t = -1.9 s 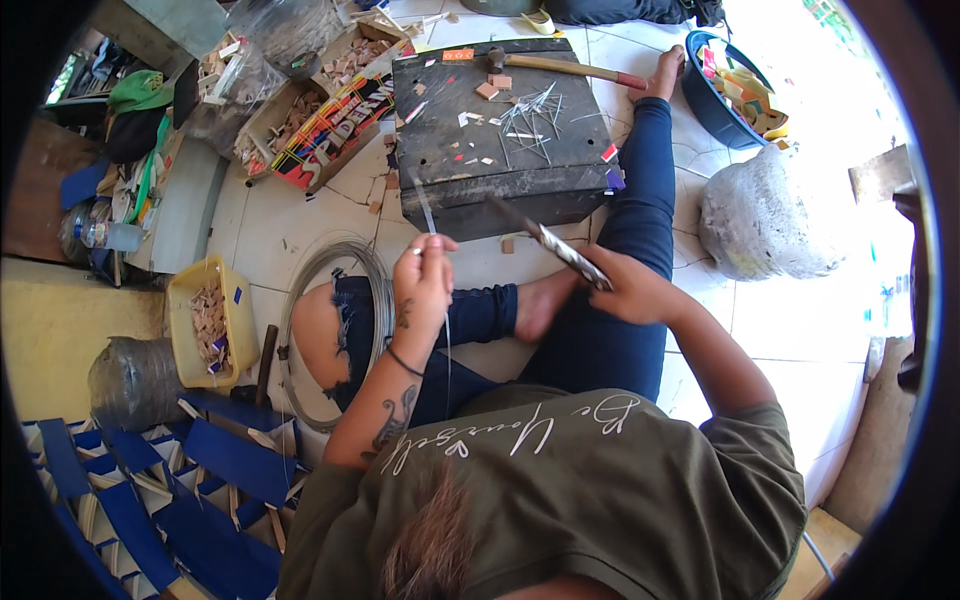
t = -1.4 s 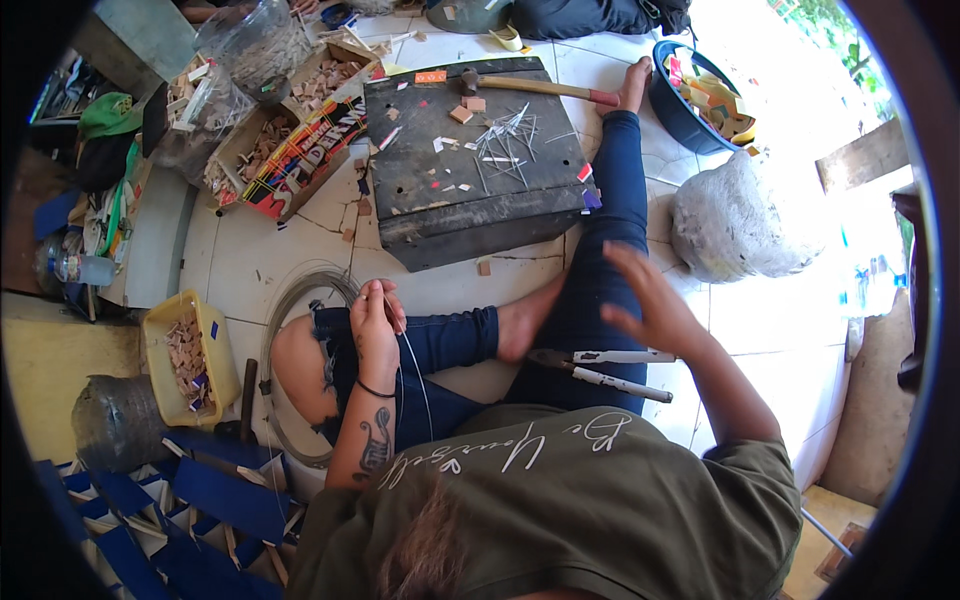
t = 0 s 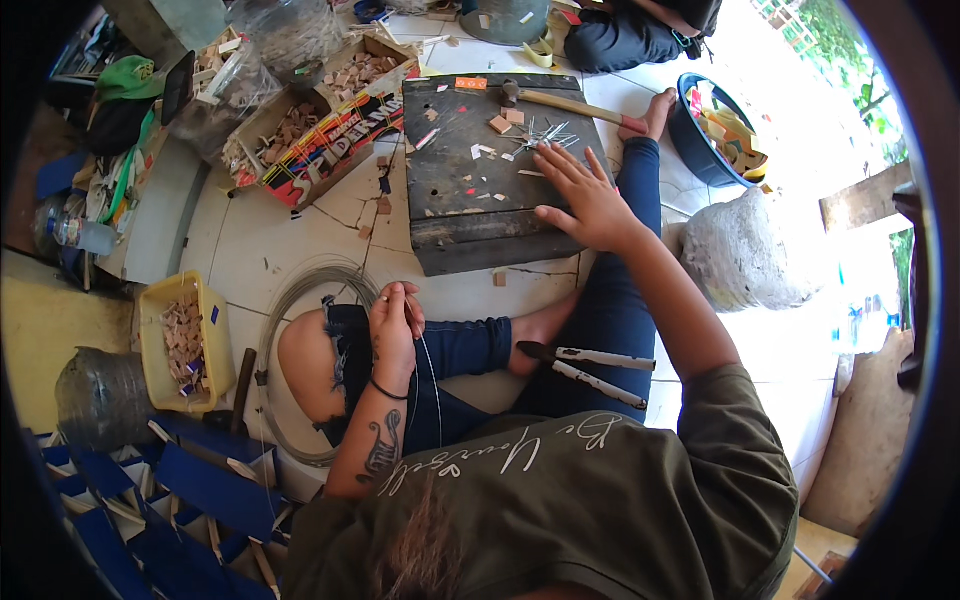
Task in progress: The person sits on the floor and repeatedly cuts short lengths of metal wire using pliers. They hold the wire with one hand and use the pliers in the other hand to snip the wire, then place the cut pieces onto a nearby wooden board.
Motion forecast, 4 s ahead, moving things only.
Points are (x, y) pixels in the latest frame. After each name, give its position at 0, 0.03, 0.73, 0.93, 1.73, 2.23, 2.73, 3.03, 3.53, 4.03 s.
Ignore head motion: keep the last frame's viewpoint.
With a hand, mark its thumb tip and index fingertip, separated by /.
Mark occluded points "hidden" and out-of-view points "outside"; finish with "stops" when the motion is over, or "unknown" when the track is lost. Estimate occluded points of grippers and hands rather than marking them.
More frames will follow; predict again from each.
long pliers with white handles: (582, 367) (582, 367) (582, 367) (576, 365) (590, 292) (580, 287) (569, 290) (565, 293) (550, 294) (571, 256)
long strand of coiled metal wire: (415, 319) (416, 320) (420, 318) (419, 313) (490, 261) (502, 265) (496, 266) (498, 266) (500, 269) (504, 311)
left hand: (394, 282)/(415, 290) (395, 283)/(415, 290) (401, 287)/(419, 291) (406, 285)/(422, 285) (488, 275)/(506, 296) (500, 276)/(515, 298) (496, 276)/(509, 297) (497, 277)/(510, 297) (498, 280)/(509, 300) (498, 323)/(512, 337)
right hand: (536, 213)/(542, 155) (539, 211)/(548, 153) (576, 339)/(585, 286) (599, 397)/(606, 345) (612, 364)/(577, 316) (598, 351)/(561, 310) (593, 351)/(558, 320) (591, 350)/(557, 313) (563, 351)/(539, 327) (581, 299)/(565, 289)

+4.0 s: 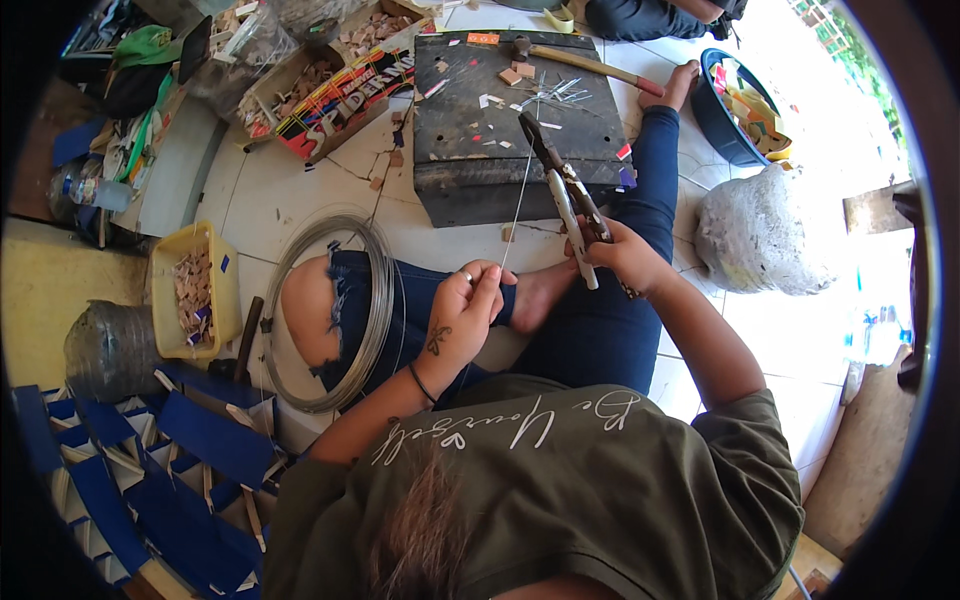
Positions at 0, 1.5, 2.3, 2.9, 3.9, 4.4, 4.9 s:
long pliers with white handles: (564, 189) (551, 228) (550, 208) (554, 217) (557, 202) (553, 222) (547, 221)
long strand of coiled metal wire: (504, 258) (498, 249) (497, 235) (503, 235) (504, 219) (498, 205) (498, 199)
left hand: (497, 269)/(512, 286) (494, 260)/(504, 278) (492, 244)/(501, 263) (499, 245)/(507, 263) (501, 227)/(509, 245) (496, 212)/(505, 231) (497, 203)/(505, 221)
right hand: (586, 254)/(570, 243) (605, 296)/(554, 241) (595, 271)/(551, 244) (597, 279)/(556, 258) (577, 255)/(568, 239) (600, 288)/(553, 233) (585, 287)/(552, 272)

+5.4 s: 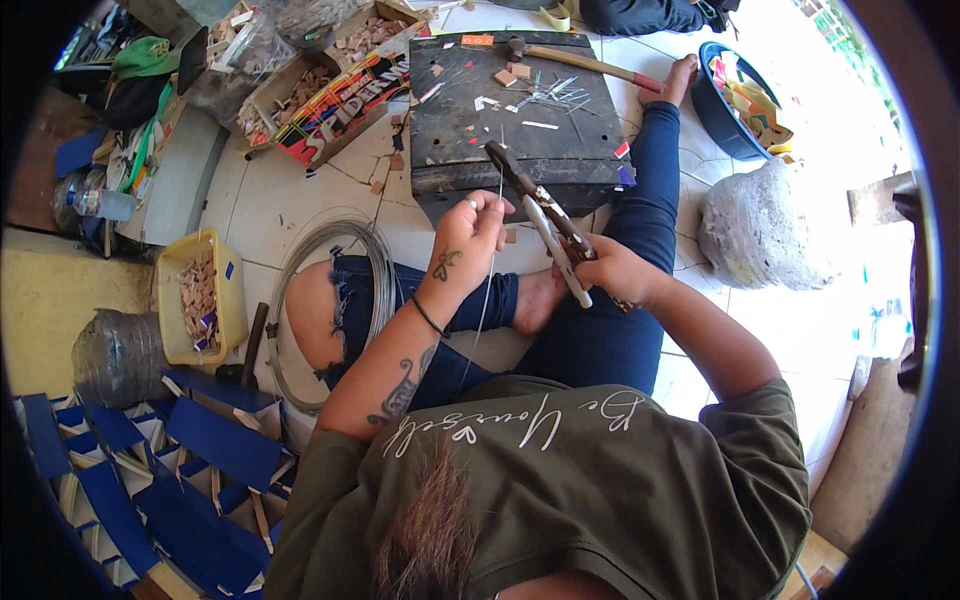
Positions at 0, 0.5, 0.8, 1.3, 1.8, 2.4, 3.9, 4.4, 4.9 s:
long pliers with white handles: (546, 216) (561, 198) (563, 197) (562, 213) (553, 214) (555, 200) (555, 228) stops
long strand of coiled metal wire: (499, 196) (508, 226) (510, 221) (497, 205) (501, 206) (503, 198) stops
left hand: (501, 205)/(510, 218) (506, 234)/(515, 243) (506, 231)/(514, 241) (494, 212)/(506, 220) (498, 215)/(508, 223) (501, 206)/(513, 216) stops
right hand: (579, 276)/(555, 263) (573, 253)/(568, 244) (575, 245)/(574, 236) (605, 276)/(561, 226) (593, 274)/(558, 253) (580, 261)/(570, 248) (597, 287)/(558, 248) (589, 281)/(553, 246) (581, 286)/(560, 272)

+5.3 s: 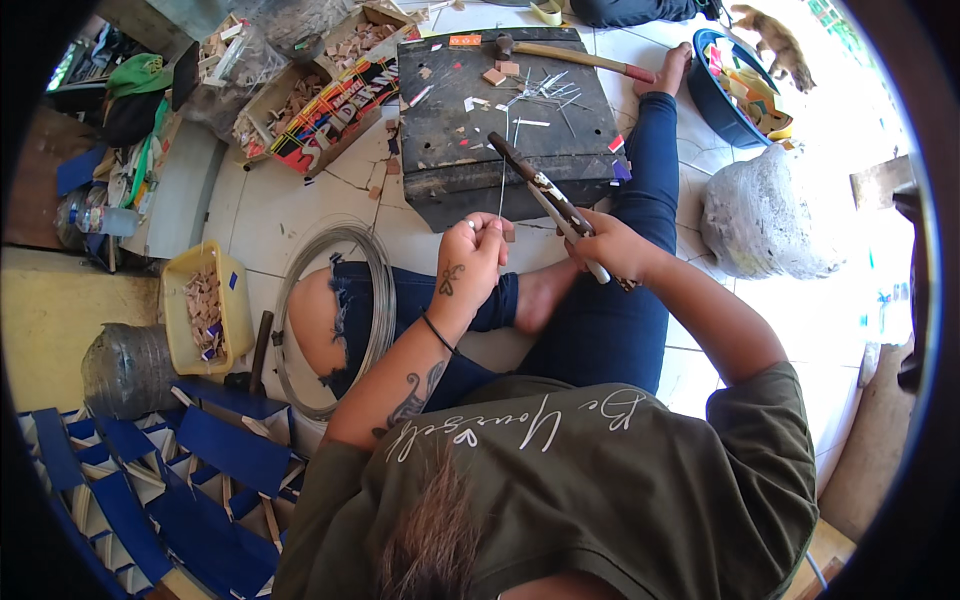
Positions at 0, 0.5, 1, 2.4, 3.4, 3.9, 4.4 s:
long pliers with white handles: (550, 201) (574, 209) (614, 334) stops
long strand of coiled metal wire: (499, 213) (483, 216) (445, 243) (457, 270) stops
left hand: (499, 221)/(512, 231) (481, 224)/(497, 228) (443, 246)/(460, 252) (457, 279)/(471, 282) stops
right hand: (574, 250)/(564, 239) (597, 272)/(580, 248) (635, 355)/(638, 294) (535, 186)/(559, 120) (534, 148)/(563, 107) (530, 155)/(553, 109) (538, 132)/(556, 93)

